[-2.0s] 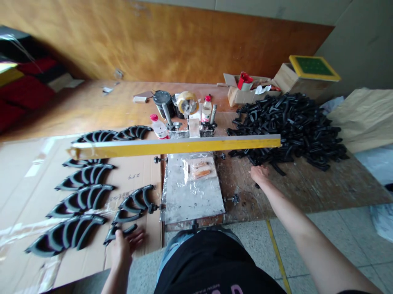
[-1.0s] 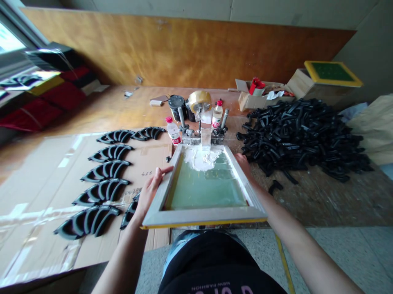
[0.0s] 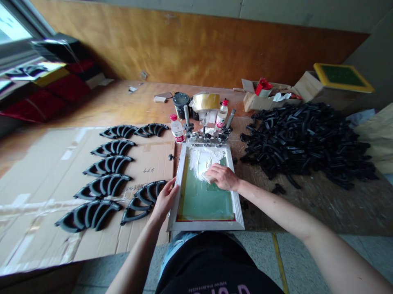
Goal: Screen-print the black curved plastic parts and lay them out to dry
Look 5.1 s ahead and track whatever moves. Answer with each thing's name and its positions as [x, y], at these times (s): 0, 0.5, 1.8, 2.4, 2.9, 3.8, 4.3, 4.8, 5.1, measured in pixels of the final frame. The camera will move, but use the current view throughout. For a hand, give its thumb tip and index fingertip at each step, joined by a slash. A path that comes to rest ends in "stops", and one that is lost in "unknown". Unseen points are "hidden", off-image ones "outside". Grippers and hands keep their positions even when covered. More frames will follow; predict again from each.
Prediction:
yellow-edged screen printing frame: [206, 185] [211, 172] [225, 132] stops
small wooden squeegee: [208, 174] [211, 132] stops
nested bunch of black curved parts: [146, 196] hidden [128, 202] [118, 205] [122, 203] [121, 206] [123, 205] [129, 194] [137, 160]
black curved plastic part: [134, 216] [134, 216] [134, 216] [134, 216] [134, 216] [129, 217] [129, 218] [133, 208] [133, 170]
black curved plastic part: hidden hidden [131, 228] [127, 231] [129, 230] [128, 230] [130, 229] [134, 223] [139, 210]
left hand: [179, 185]/[178, 179] [160, 158]/[172, 157] [132, 225]/[142, 229] [132, 227]/[141, 231] [133, 226]/[142, 230] [132, 223]/[143, 227] [133, 223]/[144, 227] [137, 219]/[144, 225] [143, 208]/[147, 215]
right hand: [210, 176]/[205, 176] [235, 134]/[234, 130] [151, 196]/[153, 190] [140, 203]/[145, 197] [144, 200]/[148, 195] [146, 204]/[143, 198] [137, 216]/[140, 205] [140, 209]/[145, 198] [141, 171]/[147, 165]

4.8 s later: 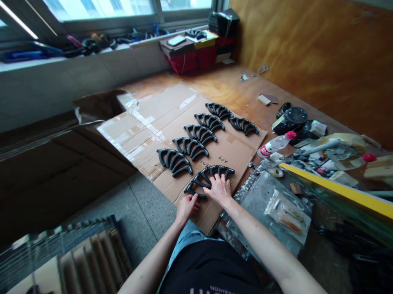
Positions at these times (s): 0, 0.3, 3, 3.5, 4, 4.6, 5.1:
nested bunch of black curved parts: [212, 174] [231, 151] [239, 139] stops
black curved plastic part: [200, 182] [218, 152] hidden hidden hidden hidden hidden
black curved plastic part: [195, 194] [203, 186] hidden [225, 182] [229, 182] stops
black curved plastic part: hidden hidden hidden hidden [314, 236] [295, 220] [285, 213]
left hand: [198, 193]/[199, 201] [206, 188]/[204, 195] unknown
right hand: [205, 188]/[211, 182] [222, 158]/[228, 156] [343, 246]/[338, 232] [350, 257]/[344, 247] [321, 240]/[313, 231] [299, 228]/[293, 219] [276, 220]/[282, 203]

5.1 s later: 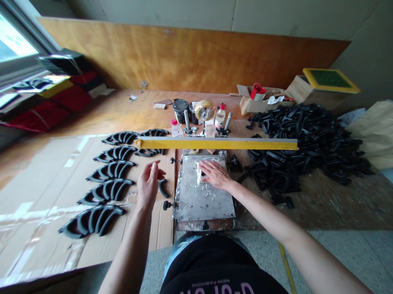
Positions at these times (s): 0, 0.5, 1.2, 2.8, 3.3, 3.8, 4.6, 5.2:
yellow-edged screen printing frame: [214, 145] [210, 180] [208, 185] [210, 148] [210, 148] [209, 184] stops
small wooden squeegee: [210, 131] [210, 131] [211, 170] [211, 134] [211, 134] [211, 134] [211, 167] [207, 143]
black curved plastic part: [204, 172] hidden hidden [150, 192] [159, 188] stops
left hand: [157, 164]/[160, 163] [166, 169]/[176, 170] [182, 188]/[180, 183] [155, 188]/[158, 200] [161, 158]/[164, 165] [174, 172]/[178, 172] [182, 186]/[180, 181] [175, 175]/[178, 173]
right hand: [202, 182]/[198, 168] [239, 150]/[238, 145] [214, 173]/[211, 175] [239, 176]/[240, 179] [216, 173]/[213, 171] [237, 160]/[232, 158] [213, 172]/[212, 175] [213, 144]/[210, 133]

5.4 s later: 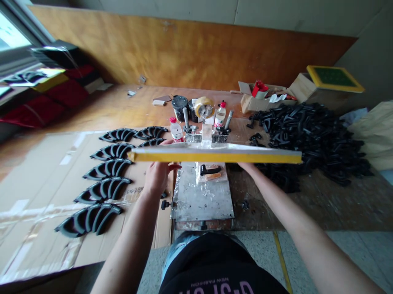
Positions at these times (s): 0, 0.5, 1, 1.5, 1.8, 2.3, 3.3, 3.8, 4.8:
yellow-edged screen printing frame: [212, 154] [209, 147] [209, 147] [209, 147] [209, 147] [210, 177] [207, 185] [209, 179] [217, 147]
small wooden squeegee: [207, 134] [207, 134] [207, 134] [207, 134] [207, 134] [207, 134] [204, 169] [207, 134] [207, 134]
black curved plastic part: [210, 171] [185, 189] [169, 192] [152, 195] stops
black curved plastic part: hidden hidden hidden hidden [209, 170] hidden hidden hidden [138, 211]
left hand: [162, 147]/[172, 144] [183, 188]/[189, 194] unknown
right hand: [230, 153]/[228, 149] [214, 181]/[210, 182] [238, 162]/[233, 158] [245, 174]/[242, 172] [217, 174]/[212, 171] [233, 159]/[228, 157] [211, 171]/[206, 172] [220, 136]/[217, 127] [245, 171]/[238, 171]

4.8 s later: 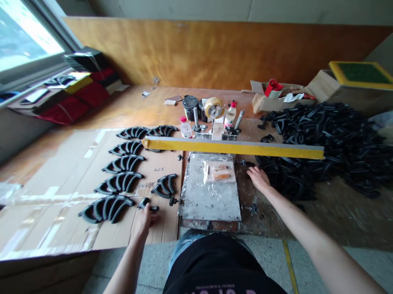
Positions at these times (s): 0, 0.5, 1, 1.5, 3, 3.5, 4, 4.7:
yellow-edged screen printing frame: [227, 148] [227, 148] [216, 186] [214, 184] [219, 147] [219, 147] [219, 147] [216, 184]
small wooden squeegee: [217, 131] [217, 131] [217, 131] [213, 160] [221, 133] stops
black curved plastic part: [148, 205] [153, 196] stops
black curved plastic part: hidden [217, 170] hidden hidden [204, 178] [149, 207] [152, 199] [148, 202]
left hand: [151, 200]/[156, 210] [161, 167]/[165, 173] [177, 171]/[184, 169] [188, 185]/[186, 179] [201, 181]/[206, 184] [151, 206]/[158, 214] [154, 193]/[158, 199] [178, 169]/[185, 167]
right hand: [254, 174]/[247, 174] [223, 173]/[219, 171] unknown

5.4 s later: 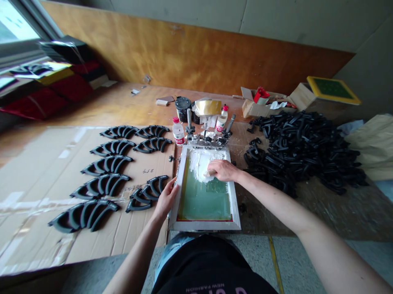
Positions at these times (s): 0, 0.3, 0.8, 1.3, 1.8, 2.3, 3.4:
yellow-edged screen printing frame: [206, 186] [205, 187] [212, 170] [232, 140] stops
small wooden squeegee: [209, 170] [209, 172] [209, 135] [209, 135] hidden hidden hidden
black curved plastic part: [163, 182] [163, 182] [163, 182] [163, 182] [158, 182] [160, 179] [156, 178]
black curved plastic part: [141, 198] [141, 198] [141, 198] [141, 198] [141, 198] [132, 205] [136, 197]
black curved plastic part: [137, 207] [137, 207] [137, 207] [137, 207] [137, 207] [127, 211] [130, 205]
black curved plastic part: hidden hidden hidden [201, 173] [125, 227] [120, 222] [122, 219]
left hand: [179, 185]/[177, 179] [179, 184]/[175, 179] [165, 156]/[175, 155] [184, 177]/[191, 179] [126, 220]/[142, 228] [139, 214]/[140, 208] [138, 207]/[138, 206]
right hand: [212, 173]/[209, 177] [210, 174]/[206, 174] [235, 143]/[233, 140] [207, 178]/[206, 177] [157, 193]/[157, 189] [159, 190]/[161, 185] [149, 192]/[155, 186]

